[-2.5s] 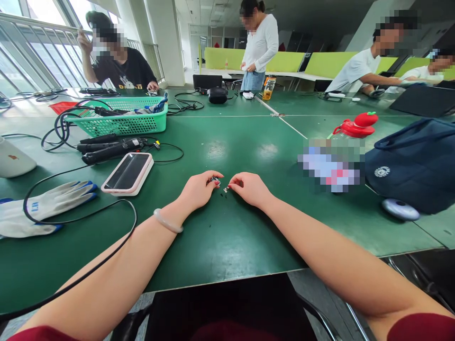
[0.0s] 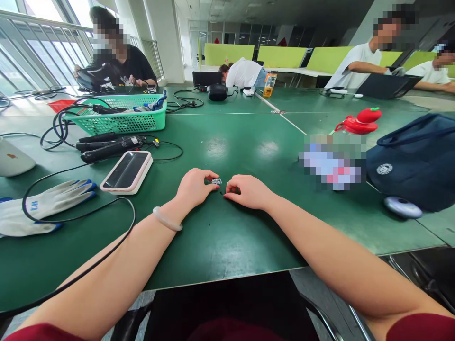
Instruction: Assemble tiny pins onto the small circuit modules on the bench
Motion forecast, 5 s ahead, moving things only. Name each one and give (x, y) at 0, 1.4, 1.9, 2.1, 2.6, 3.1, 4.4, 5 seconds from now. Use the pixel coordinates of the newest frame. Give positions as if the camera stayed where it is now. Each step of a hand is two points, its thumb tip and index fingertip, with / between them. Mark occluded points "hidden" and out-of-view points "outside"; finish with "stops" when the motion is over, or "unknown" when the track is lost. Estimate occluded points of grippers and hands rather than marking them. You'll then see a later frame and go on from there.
left hand: (217, 185)/(218, 178) (225, 193)/(225, 185) (225, 193)/(226, 184) (225, 193)/(226, 184) (225, 191)/(227, 183) (225, 187)/(226, 181) (218, 181)/(219, 177) (222, 178)/(222, 176)
right hand: (226, 196)/(229, 196) (226, 186)/(224, 188) (229, 187)/(227, 188) (228, 187)/(227, 187) (227, 187)/(227, 187) (230, 182)/(226, 184) (223, 180)/(219, 182) (224, 179)/(220, 179)

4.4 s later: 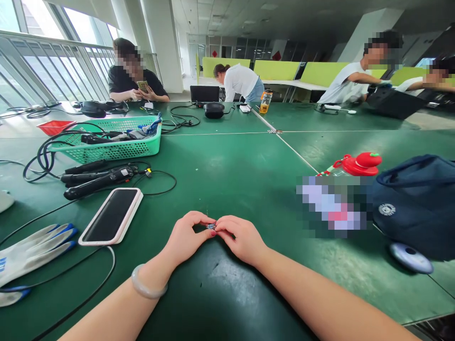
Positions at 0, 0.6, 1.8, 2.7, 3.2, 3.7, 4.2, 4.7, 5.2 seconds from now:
small blue circuit module: (211, 226) (213, 225) (217, 231) (217, 228) (218, 232) (219, 236) (220, 236) (217, 231) (217, 229)
left hand: (213, 230)/(215, 223) (217, 230)/(217, 223) (219, 238)/(218, 227) (222, 235)/(219, 226) (224, 240)/(222, 230) (224, 243)/(223, 233) (224, 244)/(223, 233) (220, 237)/(219, 227) (219, 235)/(219, 227)
right hand: (218, 231)/(213, 233) (219, 232)/(215, 233) (230, 230)/(230, 230) (235, 223)/(234, 228) (225, 233)/(222, 234) (225, 233)/(224, 239) (223, 237)/(227, 235) (225, 240)/(227, 239) (226, 235)/(227, 239)

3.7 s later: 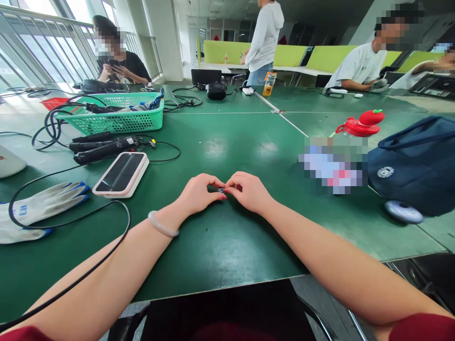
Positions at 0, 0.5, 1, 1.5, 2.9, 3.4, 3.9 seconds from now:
right hand: (227, 188)/(226, 193) (225, 190)/(229, 190) (227, 194)/(229, 194) (228, 190)/(229, 193) (235, 185)/(231, 183) (232, 183)/(231, 188) (227, 188)/(225, 192)

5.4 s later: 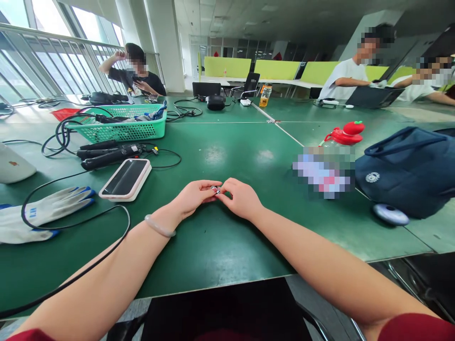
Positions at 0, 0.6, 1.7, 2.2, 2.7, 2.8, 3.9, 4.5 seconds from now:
left hand: (221, 191)/(223, 186) (161, 183)/(164, 183) (169, 176)/(168, 175) (185, 173)/(188, 172) (219, 184)/(221, 180) (218, 182)/(220, 178) (212, 189)/(218, 182) (220, 193)/(223, 187)
right hand: (217, 196)/(220, 197) (229, 187)/(233, 195) (230, 192)/(229, 197) (228, 195)/(229, 197) (218, 200)/(217, 185) (216, 199)/(214, 190) (230, 189)/(221, 188) (236, 186)/(229, 183)

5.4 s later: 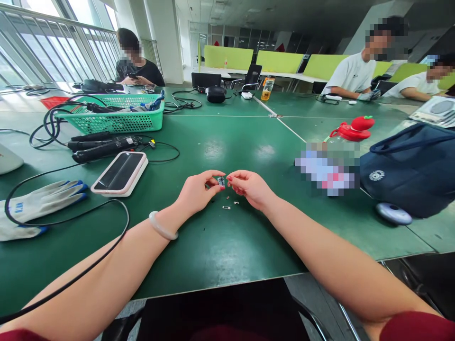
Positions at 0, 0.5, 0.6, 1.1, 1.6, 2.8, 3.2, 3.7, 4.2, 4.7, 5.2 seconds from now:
tiny metal pin: (236, 203) (236, 203) (236, 203) (236, 203) (236, 203) (236, 203) (227, 193) hidden hidden hidden hidden
left hand: (223, 186)/(224, 177) (226, 189)/(225, 179) (226, 189)/(225, 177) (227, 190)/(226, 168) (225, 189)/(227, 170) (217, 183)/(222, 179) (219, 190)/(221, 184) (224, 196)/(225, 188) (220, 191)/(219, 184) (221, 193)/(219, 187) (225, 194)/(221, 187)
right hand: (227, 176)/(229, 180) (224, 177)/(229, 183) (225, 177)/(229, 183) (224, 178)/(230, 184) (221, 183)/(222, 186) (237, 203)/(238, 203) (228, 193)/(231, 195) (226, 188)/(224, 193) (230, 196)/(229, 198) (226, 187)/(224, 192) (224, 186)/(222, 190)

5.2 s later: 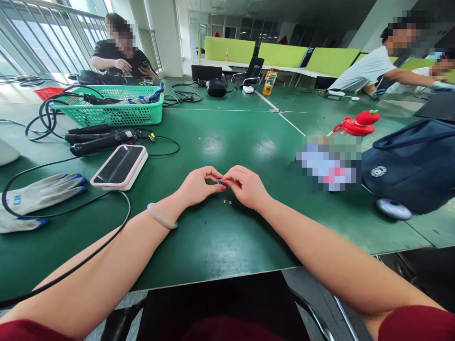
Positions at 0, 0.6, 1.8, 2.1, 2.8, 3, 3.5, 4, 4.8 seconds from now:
small blue circuit module: (219, 182) (211, 176) (224, 177) (222, 175) (219, 177) (219, 176) (219, 180) (221, 184) (219, 178)
tiny silver metal clip: (227, 202) (227, 202) (227, 202) (227, 202) (227, 196) (225, 194) (232, 189) (224, 184) hidden
left hand: (226, 188)/(222, 181) (213, 180)/(211, 175) (227, 179)/(221, 175) (224, 178)/(219, 174) (223, 181)/(218, 177) (222, 181)/(218, 176) (224, 184)/(219, 179) (227, 192)/(222, 184) (226, 179)/(228, 175)
right hand: (225, 180)/(223, 184) (216, 197)/(216, 194) (228, 176)/(227, 178) (229, 181)/(223, 175) (225, 193)/(229, 196) (224, 190)/(227, 195) (234, 186)/(235, 190) (226, 182)/(224, 186) (219, 184)/(224, 184)

